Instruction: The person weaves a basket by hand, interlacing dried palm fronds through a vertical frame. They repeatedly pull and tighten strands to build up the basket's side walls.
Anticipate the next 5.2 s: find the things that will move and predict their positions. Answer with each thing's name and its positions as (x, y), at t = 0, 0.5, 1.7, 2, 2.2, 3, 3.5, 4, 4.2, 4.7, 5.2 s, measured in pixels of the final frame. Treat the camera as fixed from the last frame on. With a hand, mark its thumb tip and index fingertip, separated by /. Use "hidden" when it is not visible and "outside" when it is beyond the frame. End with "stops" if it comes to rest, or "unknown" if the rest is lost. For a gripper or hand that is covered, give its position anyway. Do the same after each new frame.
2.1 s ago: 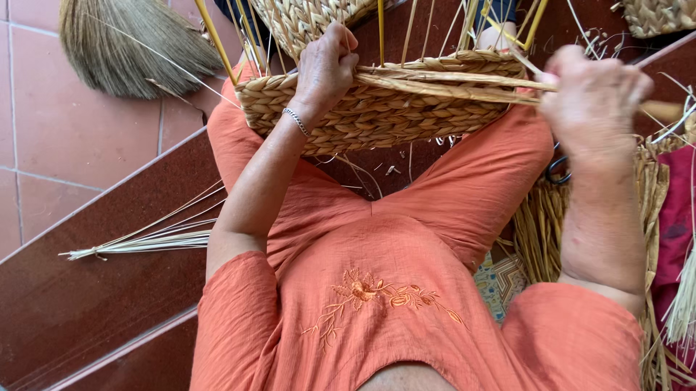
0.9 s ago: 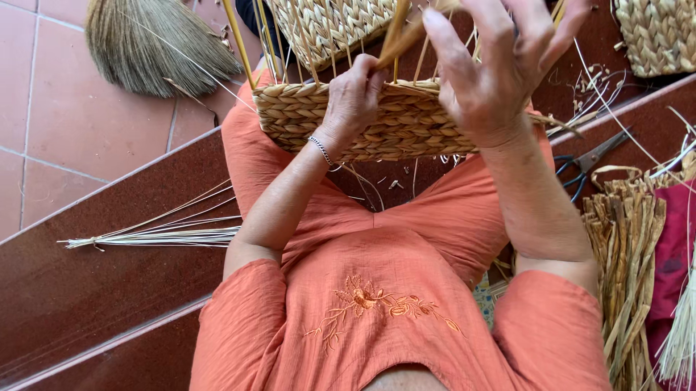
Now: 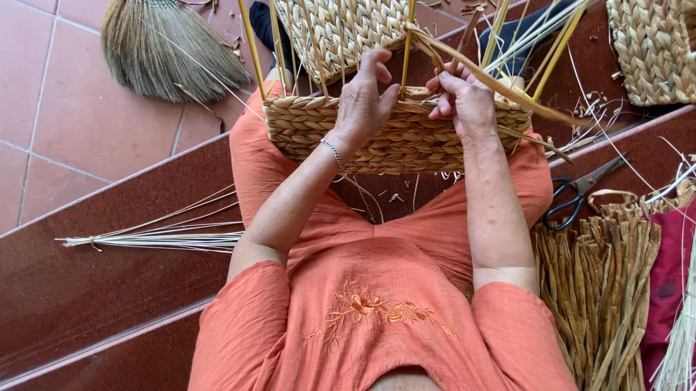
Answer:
partly woven basket on a yellow frame: (397, 130) (394, 130) (395, 132) (390, 131) (393, 130) (390, 124) (393, 125) (396, 131) (390, 129) (394, 126) (383, 118)
bunch of dried palm weaving strands: (478, 76) (427, 54) (453, 120) (468, 116) (472, 122) (471, 127) (470, 98) (461, 88) (464, 106) (452, 117) (447, 114)
left hand: (394, 84)/(386, 50) (356, 29)/(368, 35) (405, 87)/(387, 94) (404, 86)/(387, 92) (405, 86)/(386, 91) (423, 70)/(419, 74) (418, 84)/(404, 83) (412, 112)/(413, 101) (417, 92)/(410, 89) (405, 94)/(401, 89) (394, 71)/(391, 68)
right hand: (443, 72)/(440, 70) (442, 70)/(433, 79) (503, 130)/(485, 132) (537, 126)/(524, 120) (557, 125)/(537, 129) (523, 129)/(529, 141) (441, 114)/(445, 107) (459, 75)/(470, 79) (474, 89)/(485, 87) (429, 91)/(453, 93) (624, 171)/(621, 168)

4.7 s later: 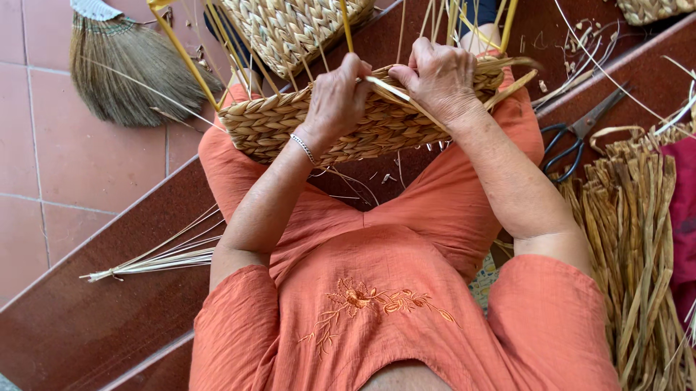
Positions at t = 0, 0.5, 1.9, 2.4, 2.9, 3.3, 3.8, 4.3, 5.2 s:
partly woven basket on a yellow frame: (361, 112) (348, 106) (354, 108) (352, 109) (349, 111) (344, 109) stops
bunch of dried palm weaving strands: (419, 92) (415, 90) (465, 86) (420, 78) (424, 78) (413, 63) (427, 76) (425, 77) (433, 66)
left hand: (367, 78)/(361, 73) (351, 55)/(345, 53) (354, 85)/(350, 87) (360, 58)/(350, 46) (375, 62)/(385, 53) (392, 85)/(378, 72) (371, 79)/(376, 66) (362, 37)/(360, 27) (380, 58)/(391, 47)
right hand: (390, 70)/(415, 67) (612, 118)/(608, 115) (377, 71)/(392, 70) (391, 64)/(401, 62) (436, 82)/(441, 80) (426, 46)/(439, 44) (406, 66)/(428, 56) (441, 72)/(453, 82) (458, 72)/(464, 57)

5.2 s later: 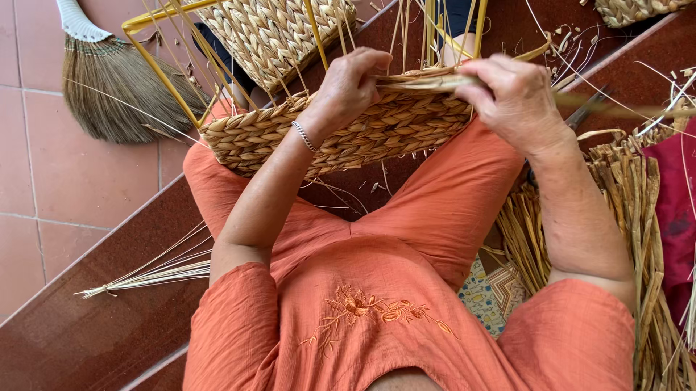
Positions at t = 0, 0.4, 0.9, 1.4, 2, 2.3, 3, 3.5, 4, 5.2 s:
partly woven basket on a yellow frame: (339, 126) (339, 121) (338, 126) (334, 122) (332, 123) (329, 124) (337, 123) (335, 123) (350, 99) (356, 112)
bunch of dried palm weaving strands: (430, 80) (428, 61) (431, 86) (424, 76) (420, 73) (425, 79) (450, 87) (439, 80) (450, 57) (464, 80)
left hand: (377, 74)/(388, 62) (399, 96)/(380, 86) (372, 93)/(375, 88) (376, 57)/(352, 12) (382, 80)/(396, 41) (387, 76)/(398, 44) (399, 77)/(400, 65) (381, 52)/(379, 49) (366, 1)/(372, 6) (394, 65)/(391, 64)
right hand: (454, 86)/(460, 72) (444, 46)/(457, 39) (398, 72)/(421, 59) (419, 102)/(446, 83) (427, 62)/(440, 63) (429, 85)/(428, 86) (419, 69)/(436, 59) (461, 68)/(467, 73) (678, 130)/(677, 133) (526, 86)/(527, 87)

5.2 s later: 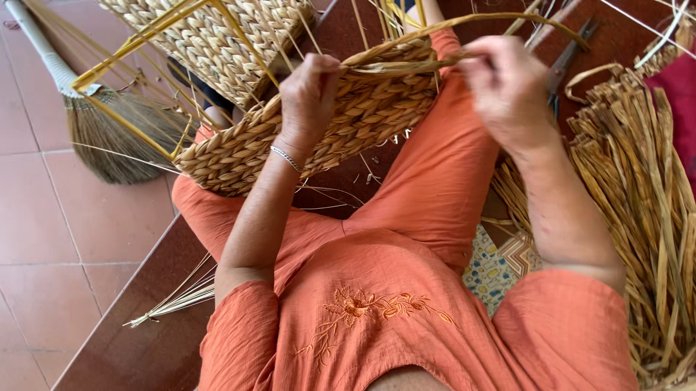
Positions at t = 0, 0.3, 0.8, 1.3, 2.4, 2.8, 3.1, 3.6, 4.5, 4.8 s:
partly woven basket on a yellow frame: (310, 119) (297, 128) (296, 128) (292, 127) stops
bunch of dried palm weaving strands: (408, 65) (387, 58) (377, 54) (398, 74) (405, 37) (403, 58) (406, 43) (406, 37) (422, 34) (410, 55)
left hand: (336, 65)/(332, 66) (338, 84)/(331, 89) (336, 45)/(315, 22) (348, 41)/(355, 29) (346, 73)/(345, 75) (348, 34)/(333, 23) (341, 25)/(350, 12) (371, 59)/(377, 31) (362, 57)/(360, 59) (360, 25)/(352, 28)
right hand: (472, 58)/(473, 59) (353, 61)/(367, 57) (373, 46)/(385, 44) (414, 90)/(420, 73) (367, 40)/(392, 23) (413, 48)/(426, 42) (418, 66)/(431, 44) (423, 12)/outside (385, 42)/(411, 27) (413, 39)/(425, 31)

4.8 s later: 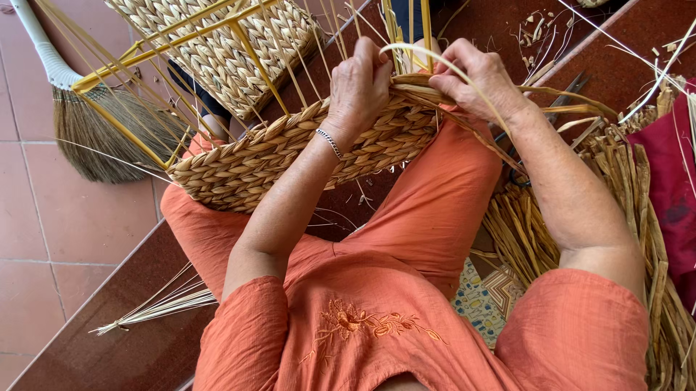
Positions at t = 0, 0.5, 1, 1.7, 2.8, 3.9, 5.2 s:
partly woven basket on a yellow frame: (304, 147) (301, 146) (303, 145) (304, 151) (326, 142) (329, 142) (322, 148)
bunch of dried palm weaving strands: (430, 89) (432, 79) (443, 82) (455, 81) (468, 93) (462, 137) (458, 86)
left hand: (383, 57)/(376, 59) (383, 53)/(358, 35) (397, 69)/(410, 55) (404, 80)/(403, 72) (401, 58)/(399, 48) (429, 81)/(425, 76) (415, 65)/(407, 19)
right hand: (434, 75)/(445, 68) (436, 102)/(446, 84) (465, 86)/(472, 81) (454, 64)/(464, 47) (440, 54)/(442, 50) (450, 84)/(449, 80) (465, 92)/(466, 86)

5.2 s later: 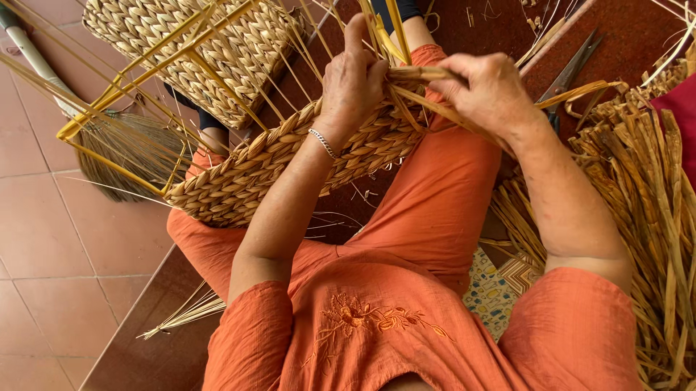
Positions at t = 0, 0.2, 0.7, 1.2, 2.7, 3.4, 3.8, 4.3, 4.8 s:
partly woven basket on a yellow frame: (296, 157) (297, 157) (294, 157) (293, 155) (282, 165) (285, 157) (287, 150) (294, 149) (291, 155)
bunch of dried palm weaving strands: (424, 78) (425, 74) (445, 88) (443, 71) hidden (414, 63) (401, 56) (400, 54) (397, 59)
left hand: (379, 61)/(361, 16) (382, 67)/(370, 30) (383, 84)/(402, 61) (382, 53)/(369, 34) (378, 120)/(368, 83) (339, 72)/(372, 81) (328, 75)/(345, 109) (387, 123)/(390, 127) (382, 70)/(384, 46)
right hand: (431, 83)/(432, 76) (440, 73)/(443, 64) (474, 115)/(474, 96) outside unknown

